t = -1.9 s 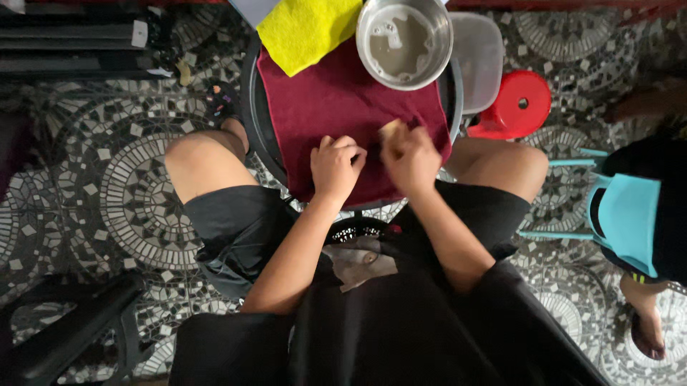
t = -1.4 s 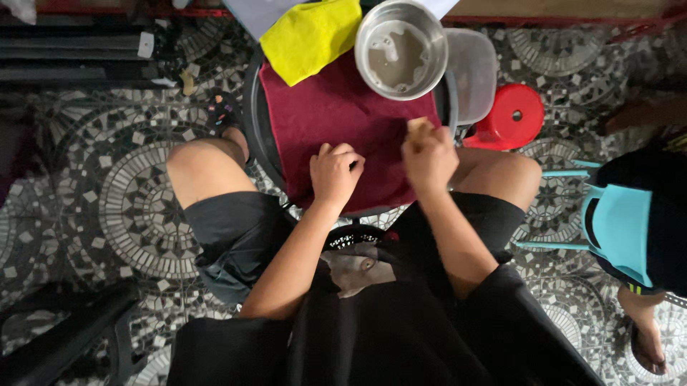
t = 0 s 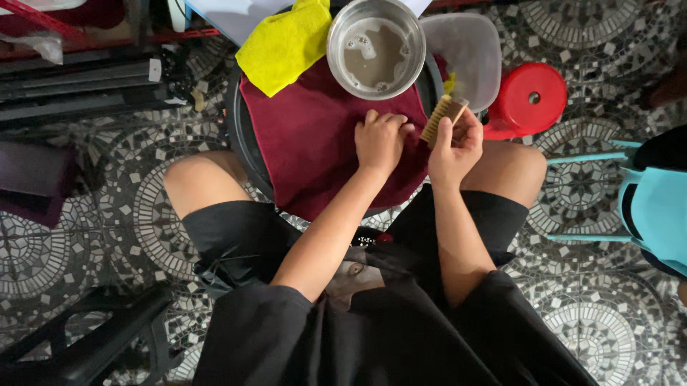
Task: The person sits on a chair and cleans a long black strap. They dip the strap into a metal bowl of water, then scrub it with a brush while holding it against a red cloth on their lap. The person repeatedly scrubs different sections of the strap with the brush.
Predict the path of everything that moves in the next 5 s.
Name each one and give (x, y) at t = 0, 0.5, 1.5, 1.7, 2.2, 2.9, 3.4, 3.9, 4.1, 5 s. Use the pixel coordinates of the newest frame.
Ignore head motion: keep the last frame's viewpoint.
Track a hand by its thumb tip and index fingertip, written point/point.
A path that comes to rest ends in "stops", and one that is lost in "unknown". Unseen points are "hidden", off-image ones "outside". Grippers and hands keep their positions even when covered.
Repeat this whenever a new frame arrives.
wooden scrub brush: (443, 119) (357, 148) (400, 130) (405, 131) (377, 139) (430, 135) (478, 127) (477, 134) (479, 246) (393, 162)
long black strap: (414, 137) (395, 132) (367, 162) (367, 159) (356, 163) (374, 151) (406, 137) (453, 120) (519, 141) (318, 176)
left hand: (409, 128)/(403, 124) (347, 170)/(344, 165) (346, 167)/(345, 170) (345, 167)/(344, 170) (344, 166)/(343, 169) (350, 173)/(344, 169) (407, 139)/(399, 135) (454, 135)/(447, 129) (538, 185)/(530, 176) (252, 222)/(252, 219)
right hand: (446, 119)/(462, 110) (358, 159)/(366, 145) (387, 150)/(398, 146) (393, 147)/(404, 139) (368, 155)/(377, 153) (430, 133)/(441, 126) (482, 122)/(492, 113) (493, 133)/(475, 118) (490, 232)/(460, 215) (394, 169)/(391, 150)

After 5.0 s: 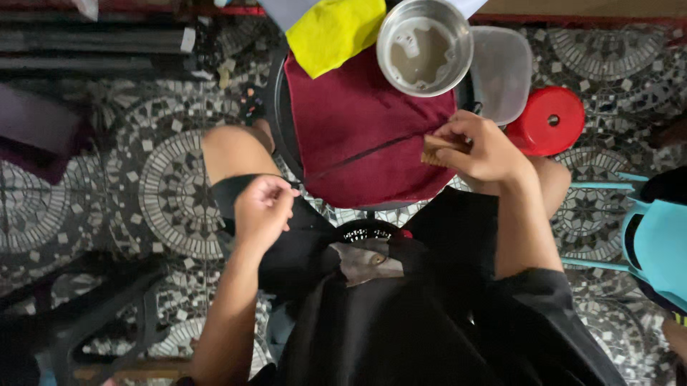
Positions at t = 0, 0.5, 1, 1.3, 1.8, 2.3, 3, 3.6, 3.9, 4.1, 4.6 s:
wooden scrub brush: (438, 150) (371, 155) (404, 135) (579, 97) (483, 99) (435, 115) (535, 47) (354, 163) (345, 168) (346, 169) (371, 160)
long black strap: (363, 154) (350, 165) (361, 164) (431, 154) (389, 153) (379, 181) (411, 135) (395, 141) (395, 142) (394, 145) (403, 141)
left hand: (291, 191)/(290, 189) (313, 190)/(311, 188) (355, 189)/(360, 180) (349, 205)/(358, 195) (320, 189)/(320, 188) (315, 198)/(315, 195) (323, 187)/(329, 177) (329, 193)/(320, 185) stops
right hand: (439, 157)/(438, 139) (374, 156)/(381, 139) (415, 123)/(392, 110) (577, 94)/(572, 70) (501, 90)/(498, 73) (435, 118)/(448, 107) (545, 50)/(544, 41) (349, 175)/(360, 153) (346, 180)/(351, 156) (345, 182)/(350, 159) (370, 159)/(379, 142)

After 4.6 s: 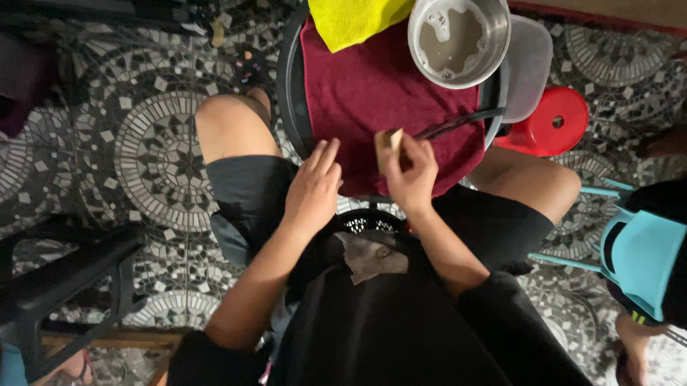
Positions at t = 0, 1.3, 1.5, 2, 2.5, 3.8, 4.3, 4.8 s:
wooden scrub brush: (389, 149) (411, 138) (416, 134) (378, 144) (374, 152) (444, 131) (401, 130) (443, 136)
long black strap: (427, 133) (445, 129) (444, 127) (428, 135) (424, 140) (393, 143) (375, 146) (386, 152)
left hand: (341, 176)/(333, 170) (353, 170)/(352, 162) (348, 158)/(351, 145) (356, 153)/(356, 149) (360, 153)/(361, 152) (352, 147)/(350, 145) (337, 149)/(332, 150) (330, 151)/(327, 153)
right hand: (388, 148)/(400, 131) (417, 135)/(426, 124) (417, 135)/(430, 121) (370, 155)/(385, 129) (377, 160)/(386, 145) (430, 137)/(449, 122) (388, 146)/(400, 131) (432, 149)/(443, 145)

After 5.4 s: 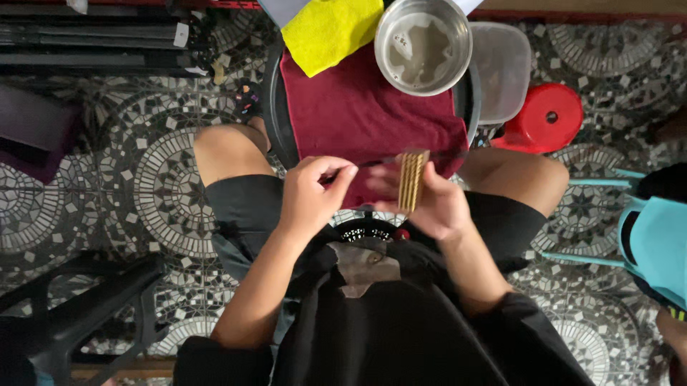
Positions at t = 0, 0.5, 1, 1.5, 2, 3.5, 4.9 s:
wooden scrub brush: (411, 179) (527, 86) (472, 91) (462, 104) (386, 139) (423, 122) (402, 121)
long black strap: (367, 165) (396, 146) (367, 158) (369, 141) (413, 127) (388, 139) (361, 147)
left hand: (352, 169)/(351, 167) (309, 189)/(308, 188) (266, 202)/(260, 207) (319, 190)/(307, 175) (365, 154)/(363, 156) (366, 153)/(364, 156) (318, 171)/(320, 174)
right hand: (428, 162)/(401, 156) (558, 77)/(524, 65) (484, 76)/(477, 91) (457, 112)/(467, 106) (385, 152)/(396, 131) (413, 137)/(426, 122) (392, 136)/(407, 126)

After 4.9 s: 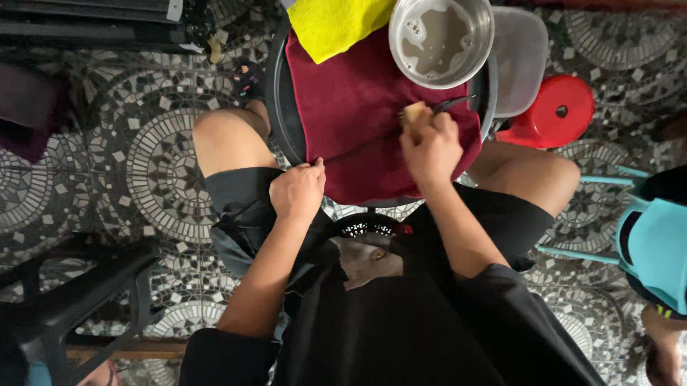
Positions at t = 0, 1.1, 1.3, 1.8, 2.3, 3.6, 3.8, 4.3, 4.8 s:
wooden scrub brush: (414, 117) (352, 154) (355, 144) (422, 117) (428, 114) (512, 126) (510, 127) (521, 122) (498, 135)
long black strap: (370, 143) (378, 136) (386, 131) (381, 138) (383, 132) (458, 112) (464, 113) (436, 119) (351, 153)
left hand: (323, 165)/(324, 168) (317, 185)/(287, 163) (346, 161)/(339, 157) (356, 150)/(349, 160) (356, 150)/(346, 157) (437, 115)/(435, 113) (452, 111)/(449, 108) (413, 123)/(408, 115) (259, 205)/(211, 179)
right hand: (403, 132)/(419, 122) (348, 166)/(359, 143) (353, 158)/(364, 133) (410, 132)/(423, 118) (416, 129)/(431, 118) (536, 115)/(509, 118) (536, 116)/(509, 120) (497, 115)/(524, 109) (475, 141)/(495, 133)

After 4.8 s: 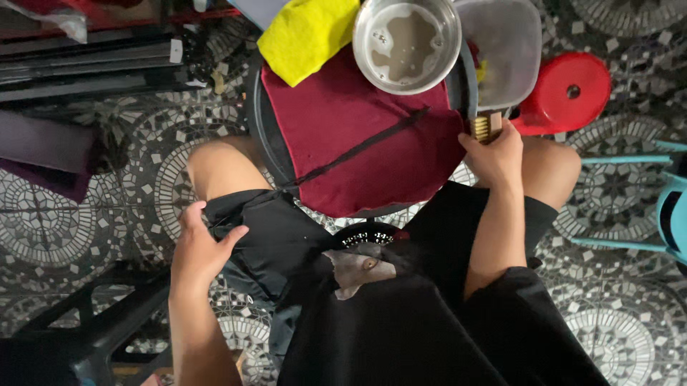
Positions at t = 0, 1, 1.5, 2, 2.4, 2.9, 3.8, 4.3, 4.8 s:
wooden scrub brush: (486, 128) (495, 129) (473, 128) (465, 126) (419, 143) (365, 140) (369, 150) (381, 161) (384, 151)
long black strap: (327, 166) (298, 182) (294, 187) (289, 190) (279, 186) (277, 191) (263, 207) (268, 205) (277, 206)
left hand: (244, 225)/(200, 205) (187, 273)/(189, 265) (164, 271)/(168, 268) (144, 259)/(149, 259) (118, 273)/(131, 268) (110, 274)/(124, 264) (106, 278)/(121, 266) (106, 277)/(119, 267) (113, 274)/(125, 265)
right hand: (462, 137)/(484, 126) (474, 132)/(496, 131) (450, 130)/(465, 129) (441, 125)/(456, 128) (407, 149)/(418, 149) (364, 141)/(361, 125) (374, 147)/(364, 138) (376, 153)/(373, 151) (380, 145)/(379, 141)

